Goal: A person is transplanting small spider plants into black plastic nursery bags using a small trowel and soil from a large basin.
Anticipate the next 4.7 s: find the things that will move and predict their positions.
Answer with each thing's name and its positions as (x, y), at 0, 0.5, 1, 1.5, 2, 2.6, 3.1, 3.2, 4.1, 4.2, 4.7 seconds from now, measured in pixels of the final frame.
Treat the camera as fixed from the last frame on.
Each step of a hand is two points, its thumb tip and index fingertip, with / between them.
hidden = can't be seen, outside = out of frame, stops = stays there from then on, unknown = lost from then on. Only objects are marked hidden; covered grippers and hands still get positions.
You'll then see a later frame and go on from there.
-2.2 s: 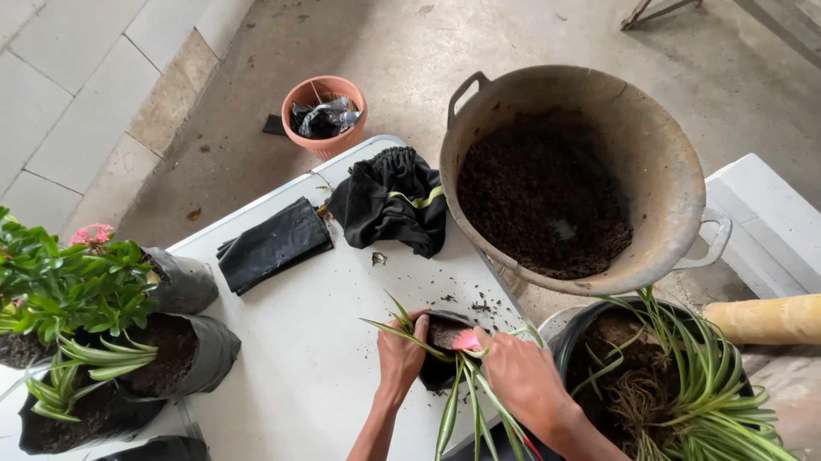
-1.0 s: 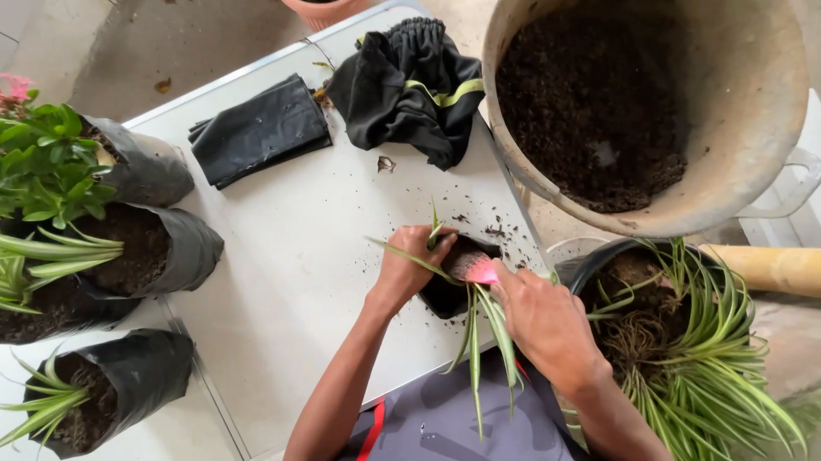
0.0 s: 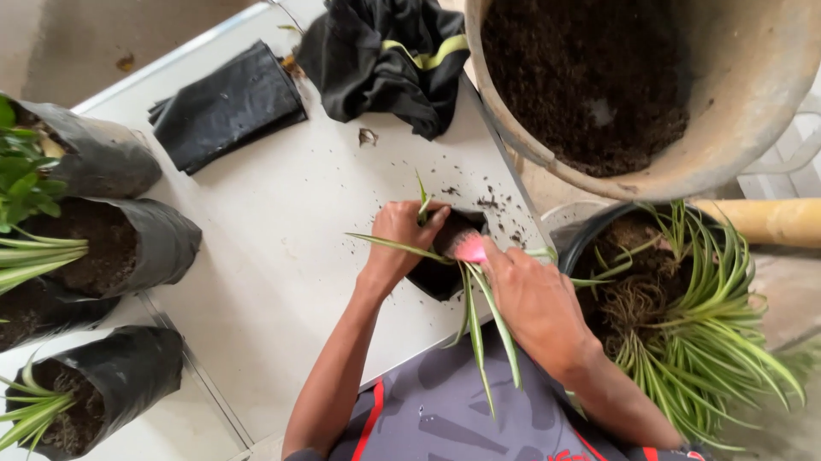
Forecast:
pink trowel: (471, 247) (488, 250) (667, 137) (584, 90) (557, 97) (558, 103) (558, 105) (558, 103) (567, 103) (580, 80) (558, 92)
small spider plant: (453, 262) (455, 263) (467, 261) (467, 261) (467, 261) (467, 261) (480, 267) (478, 266) (439, 234) (432, 244) (435, 251)
left hand: (446, 213)/(445, 208) (436, 210)/(440, 211) (405, 160)/(461, 155) (537, 164)/(544, 134) (541, 168)/(548, 136) (445, 271)/(463, 235) (460, 271)/(468, 256) (461, 269)/(466, 254) (465, 229)/(455, 246) (456, 232)/(448, 250) (466, 234)/(457, 267)
right hand: (486, 267)/(484, 237) (523, 270)/(502, 248) (681, 175)/(703, 134) (606, 103)/(595, 82) (577, 95)/(567, 91) (570, 98)/(573, 90) (575, 97)/(574, 94) (577, 97)/(574, 95) (584, 99)/(579, 90) (592, 83)/(589, 66) (571, 99)/(564, 84)

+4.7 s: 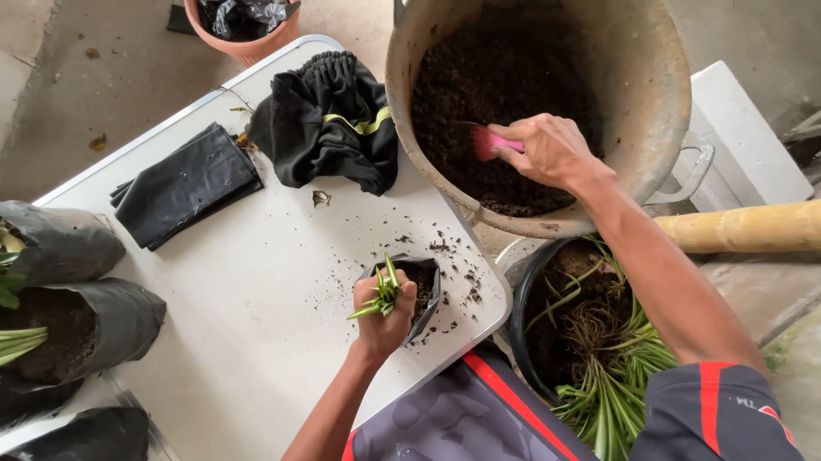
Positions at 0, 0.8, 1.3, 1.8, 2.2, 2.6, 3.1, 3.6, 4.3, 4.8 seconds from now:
pink trowel: (486, 142) (508, 130) (470, 264) (443, 276) (418, 279) (450, 286) (435, 295) (436, 294) (420, 315) (425, 309)
small spider plant: (384, 297) (385, 294) (370, 292) (370, 300) (368, 301) (375, 297) (391, 284) (378, 283) (383, 277) (376, 274)
left hand: (410, 279)/(408, 309) (405, 281)/(392, 302) (388, 277)/(382, 301) (384, 285)/(391, 309) (384, 283)/(390, 309) (393, 278)/(392, 303) (409, 273)/(409, 298) (392, 273)/(400, 298) (399, 265)/(407, 288) (386, 264)/(405, 283)
right hand: (497, 148)/(491, 135) (520, 136)/(522, 115) (488, 277)/(477, 233) (455, 294)/(449, 270) (445, 294)/(439, 284) (466, 304)/(471, 284) (458, 292)/(463, 301) (471, 292)/(472, 302) (444, 292)/(460, 314) (440, 279)/(466, 301)

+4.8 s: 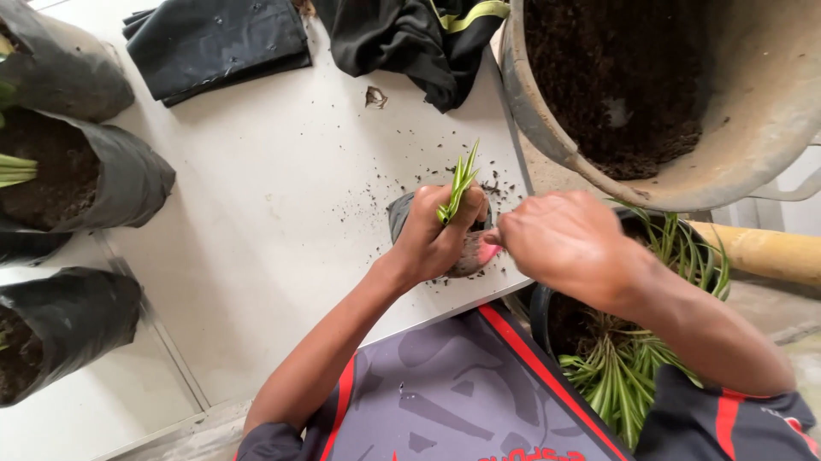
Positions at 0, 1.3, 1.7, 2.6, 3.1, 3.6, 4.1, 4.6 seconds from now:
pink trowel: (485, 248) (500, 218) (459, 193) (486, 206) (466, 210) (463, 218) (479, 203) (500, 219)
small spider plant: (455, 196) (444, 222) (431, 233) (416, 245) (412, 251) (414, 252) (413, 250) (420, 245)
left hand: (473, 187)/(482, 215) (462, 210)/(478, 241) (452, 220)/(468, 247) (440, 228)/(449, 257) (435, 231)/(446, 259) (438, 231)/(449, 258) (439, 226)/(447, 258) (450, 220)/(459, 249)
right hand: (516, 220)/(533, 252) (515, 222)/(528, 225) (494, 210)/(492, 213) (528, 245)/(505, 217) (512, 230)/(478, 206) (516, 249)/(484, 217) (516, 229)/(497, 200) (522, 238)/(515, 210)

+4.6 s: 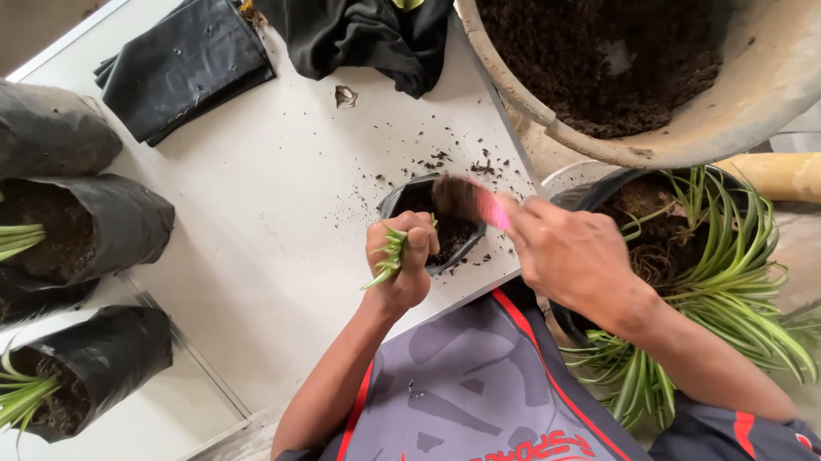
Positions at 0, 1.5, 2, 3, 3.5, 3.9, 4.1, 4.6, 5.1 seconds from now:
pink trowel: (485, 206) (459, 226) (452, 234) (644, 97) (652, 32) (603, 50) (587, 50) (590, 66) (613, 48)
small spider plant: (393, 254) (427, 207) (422, 198) (447, 211) (395, 223) (381, 223) (380, 223) (384, 225) (383, 215)
left hand: (417, 224)/(438, 250) (443, 191)/(446, 200) (446, 189)/(437, 206) (469, 229)/(456, 166) (425, 200)/(437, 189) (409, 194)/(435, 188) (410, 192)/(431, 189) (415, 191)/(433, 194) (407, 190)/(437, 191)
right hand: (509, 224)/(501, 194) (497, 223)/(496, 231) (484, 221)/(496, 239) (671, 107)/(675, 71) (651, 57)/(670, 13) (624, 58)/(624, 65) (608, 50)/(602, 51) (611, 63)/(599, 56) (644, 45)/(630, 65)

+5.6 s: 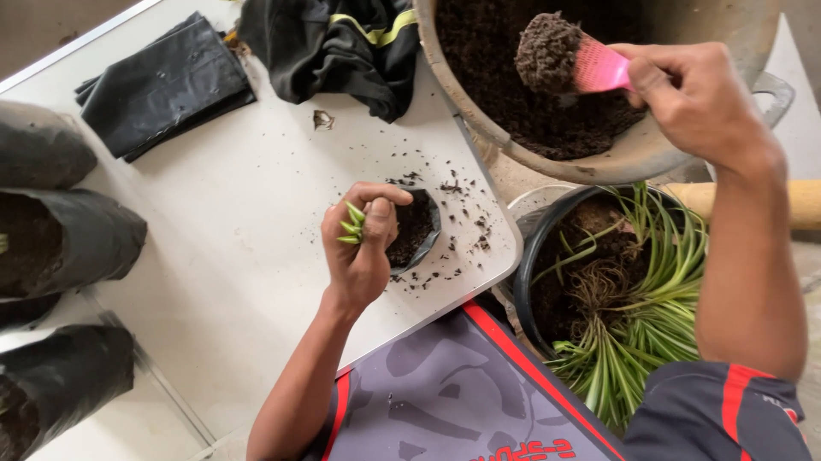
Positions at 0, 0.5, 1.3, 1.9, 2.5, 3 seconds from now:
pink trowel: (594, 65) (470, 214) (434, 213) (447, 227) (444, 233) (439, 217)
right hand: (625, 65)/(629, 112) (501, 222)/(482, 191) (455, 239)/(446, 217) (465, 238)/(466, 227) (462, 235)/(476, 238) (453, 208)/(467, 215)

